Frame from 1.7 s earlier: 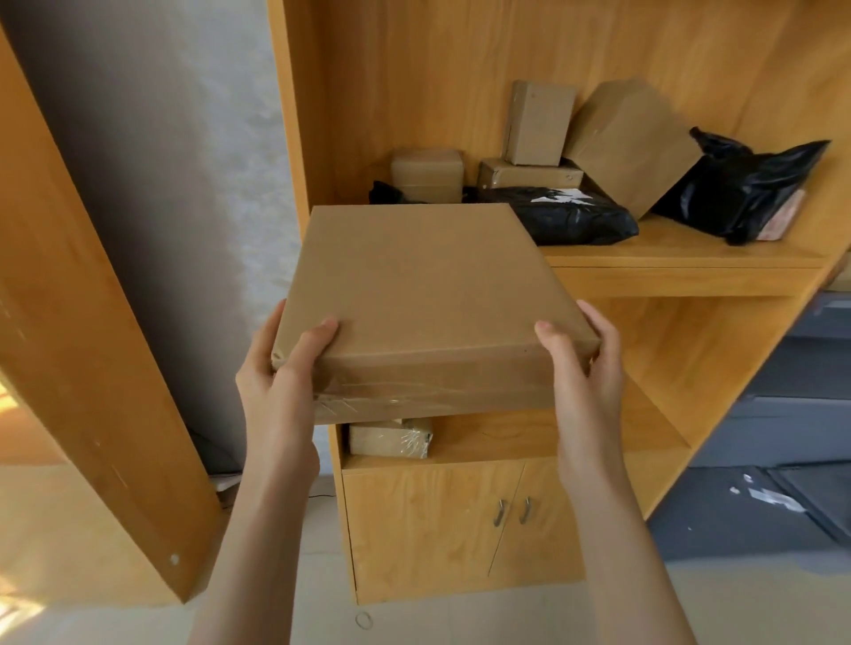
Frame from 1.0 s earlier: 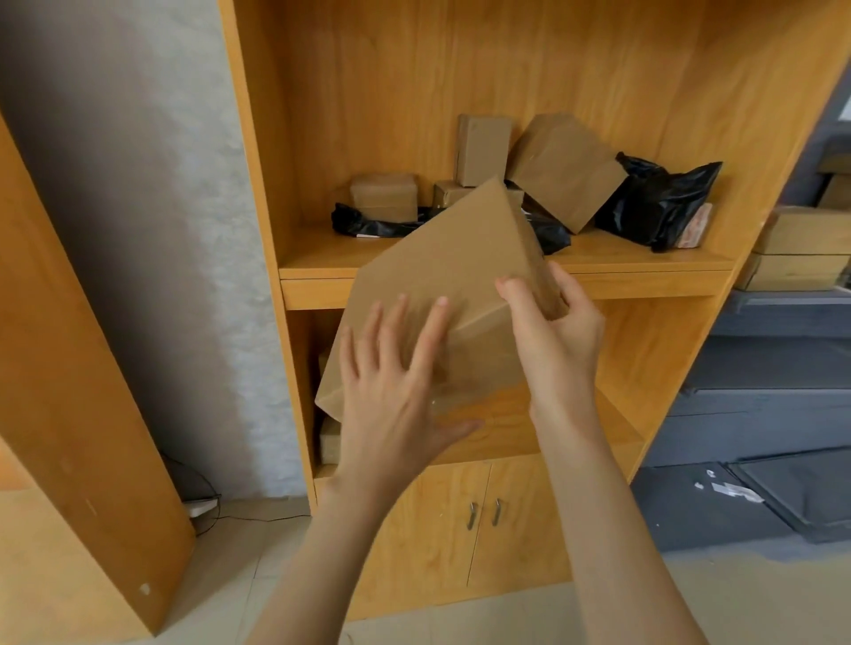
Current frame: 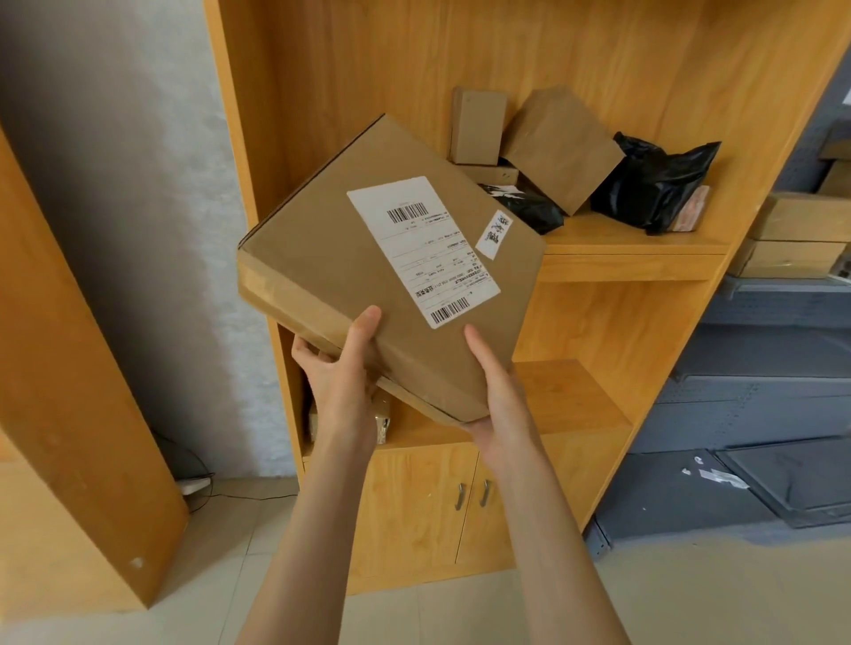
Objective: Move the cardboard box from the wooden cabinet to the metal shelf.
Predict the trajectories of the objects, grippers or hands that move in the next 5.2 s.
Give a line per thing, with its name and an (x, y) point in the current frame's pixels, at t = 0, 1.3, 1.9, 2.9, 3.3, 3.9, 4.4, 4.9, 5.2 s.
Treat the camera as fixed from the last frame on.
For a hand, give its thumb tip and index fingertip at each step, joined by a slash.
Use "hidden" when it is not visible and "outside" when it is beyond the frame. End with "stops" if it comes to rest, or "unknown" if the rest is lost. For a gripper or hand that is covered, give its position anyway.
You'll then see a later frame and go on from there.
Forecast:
large square cardboard box with white tag: (396, 270) (437, 280) (620, 349) outside outside outside outside outside outside
left hand: (382, 310)/(322, 311) (357, 348)/(297, 331) (515, 385)/(490, 361) outside outside outside outside outside outside
right hand: (461, 331)/(467, 331) (486, 399)/(518, 354) (677, 466)/(713, 446) outside outside outside outside outside outside

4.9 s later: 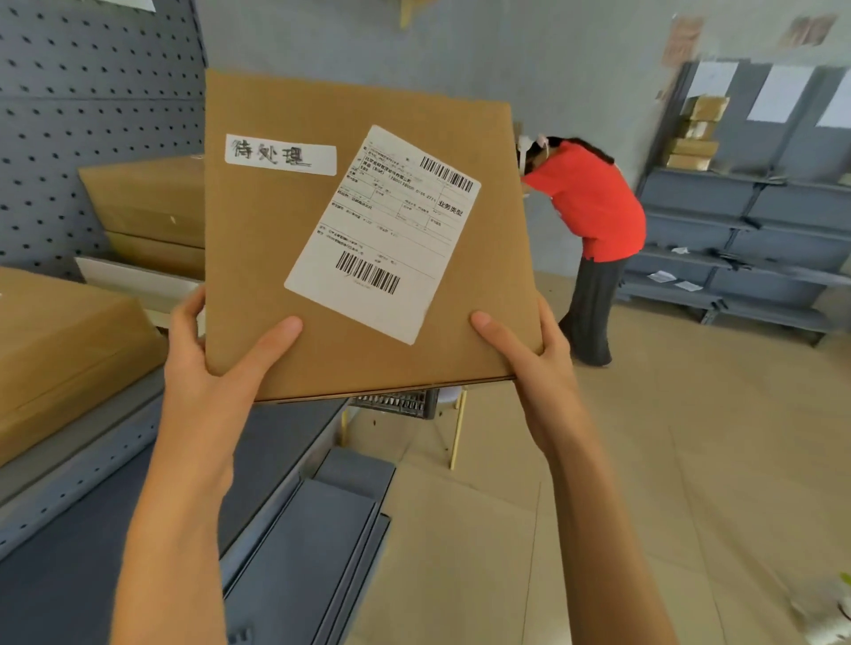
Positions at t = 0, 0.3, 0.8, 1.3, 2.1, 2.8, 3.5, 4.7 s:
large square cardboard box with white tag: (366, 239) (338, 181) (281, 113) (221, 104) (215, 143) (214, 135) (214, 135) hidden
left hand: (287, 322)/(221, 269) (320, 240)/(241, 198) (326, 148)/(247, 114) (246, 107)/(181, 79) (193, 94)/(146, 97) (282, 164)/(244, 142) (333, 403)/(304, 411) unknown
right hand: (477, 323)/(497, 274) (437, 233)/(450, 205) (381, 137)/(370, 122) (312, 103)/(303, 91) (287, 93)/(285, 92) (336, 151)/(335, 121) (352, 334)/(330, 307) unknown

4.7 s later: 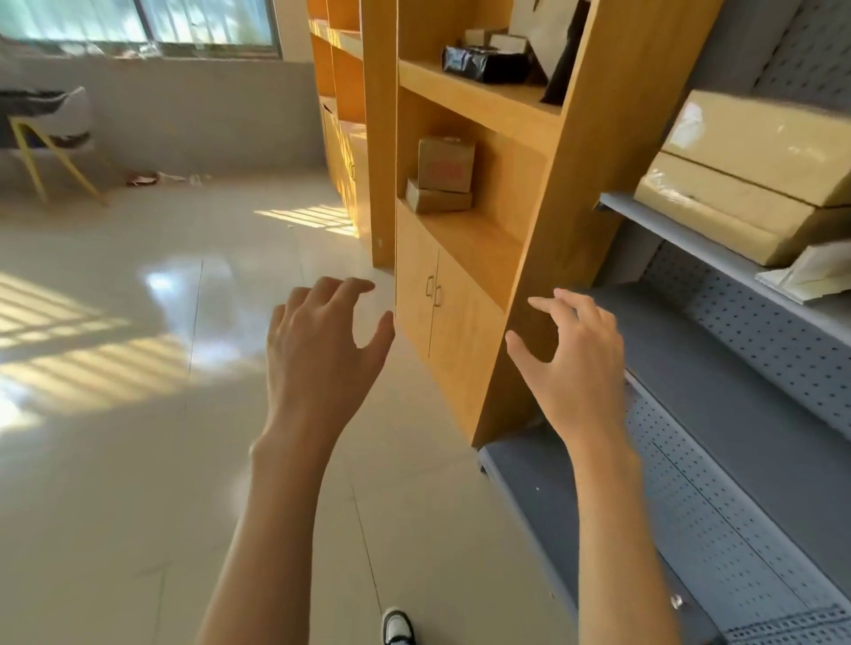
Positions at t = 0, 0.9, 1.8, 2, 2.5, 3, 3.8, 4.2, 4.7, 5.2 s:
taped cardboard box with red print: (445, 164) (445, 164) (445, 164) (445, 164) (445, 164) (445, 164) (445, 160) (425, 156) (378, 139) (350, 120)
left hand: (390, 309)/(369, 284) (287, 118)/(280, 111) (344, 95)/(343, 90) (354, 99)/(352, 95) (385, 116)/(390, 111) (410, 139)/(417, 124) (425, 134)/(429, 141) (398, 131)/(406, 133) (337, 104)/(353, 115) (303, 83)/(331, 92)
right hand: (510, 330)/(531, 301) (358, 139)/(372, 130) (382, 115)/(395, 111) (388, 119)/(401, 115) (400, 130)/(412, 126) (412, 142)/(430, 138) (428, 141)/(446, 159) (407, 145)/(424, 159) (350, 126)/(370, 143) (316, 112)/(337, 123)

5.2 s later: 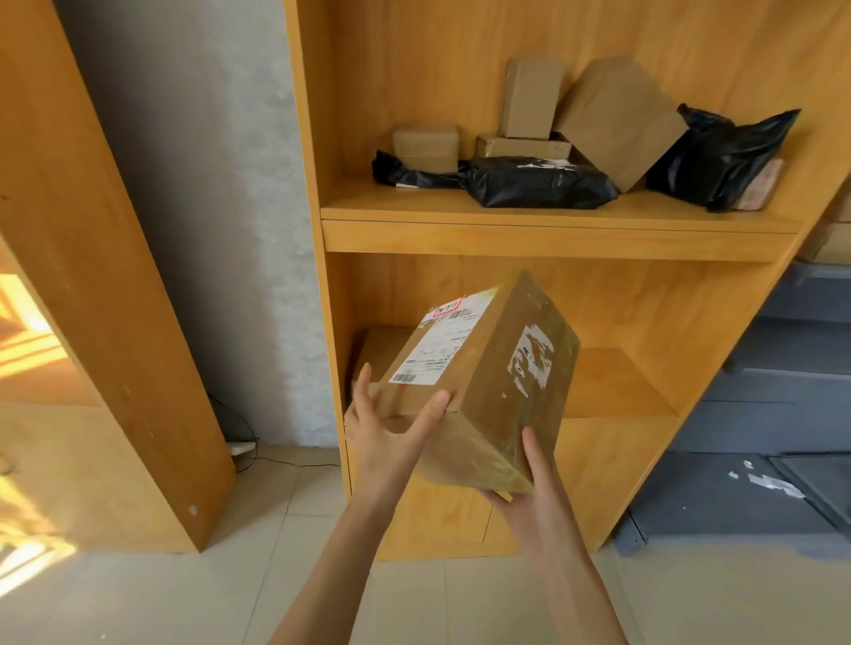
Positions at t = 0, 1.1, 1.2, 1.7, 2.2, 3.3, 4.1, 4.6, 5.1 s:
taped cardboard box with red print: (481, 379) (545, 403) (546, 397) (518, 394) (502, 359) (582, 326) (836, 371) outside outside
left hand: (454, 399)/(379, 358) (523, 428)/(449, 383) (496, 401)/(454, 384) (479, 418)/(484, 411) (545, 396)/(479, 395) (583, 387)/(491, 386) (740, 375)/(739, 381) outside outside
right hand: (517, 430)/(513, 408) (604, 452)/(590, 423) (611, 442)/(596, 421) (639, 393)/(596, 382) (563, 411)/(558, 393) (612, 390)/(621, 369) outside outside outside

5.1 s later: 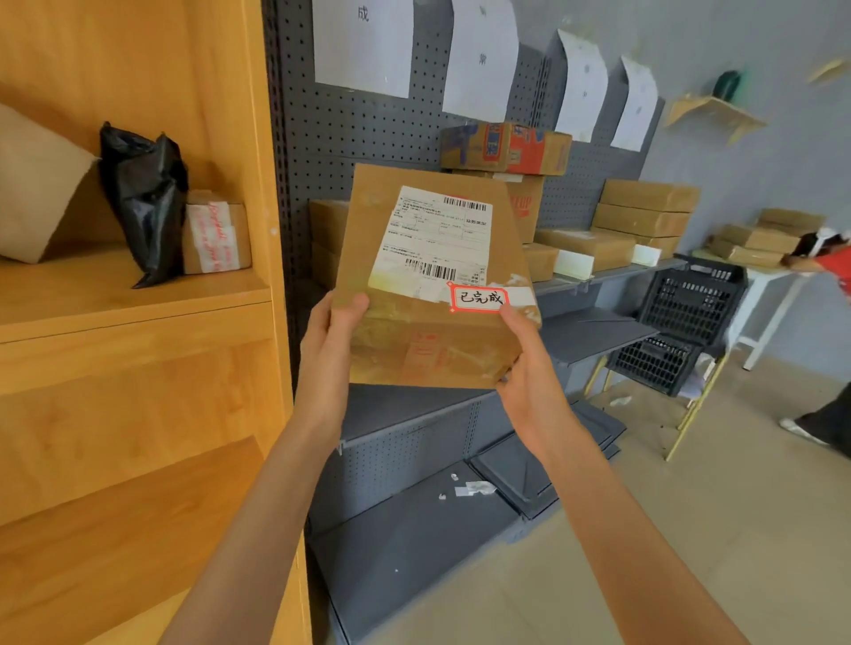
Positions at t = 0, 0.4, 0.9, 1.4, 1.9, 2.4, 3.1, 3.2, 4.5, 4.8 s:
taped cardboard box with red print: (432, 277) (444, 191) (426, 170) (396, 171) (392, 173) (400, 167) (409, 172) stops
left hand: (364, 289)/(360, 281) (397, 195)/(386, 190) (406, 137)/(395, 145) (370, 124)/(352, 141) (363, 127)/(339, 144) (395, 153)/(355, 149) (404, 334)/(384, 329) (391, 350)/(367, 345) outside outside
right hand: (494, 311)/(484, 296) (492, 199)/(485, 198) (465, 149)/(460, 147) (431, 130)/(425, 142) (429, 135)/(424, 149) (441, 150)/(438, 159) (443, 314)/(438, 295) (434, 327)/(427, 309) outside outside

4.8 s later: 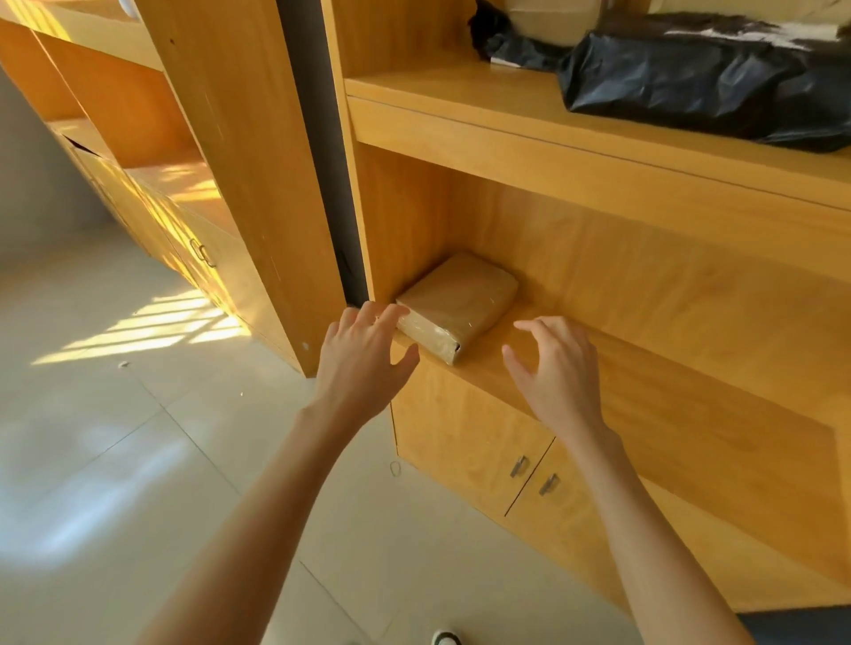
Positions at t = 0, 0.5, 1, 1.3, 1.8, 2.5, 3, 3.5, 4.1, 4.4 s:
small flat taped cardboard box: (456, 306) (456, 306) (456, 306) (457, 305) (459, 310) (432, 316) (336, 349) (287, 375) (275, 426) (273, 428)
left hand: (420, 340)/(404, 307) (388, 284)/(393, 261) (420, 294)/(422, 271) (434, 305)/(425, 277) (432, 301)/(419, 290) (384, 310)/(375, 294) (222, 338)/(251, 291) (147, 519)/(118, 404) outside/(130, 431) outside/(147, 426)
right hand: (508, 347)/(518, 329) (445, 318)/(463, 310) (443, 328)/(472, 320) (451, 317)/(489, 315) (460, 318)/(474, 325) (417, 332)/(449, 332) (249, 392)/(320, 392) (20, 460)/(185, 465) outside/(202, 556) outside/(201, 566)

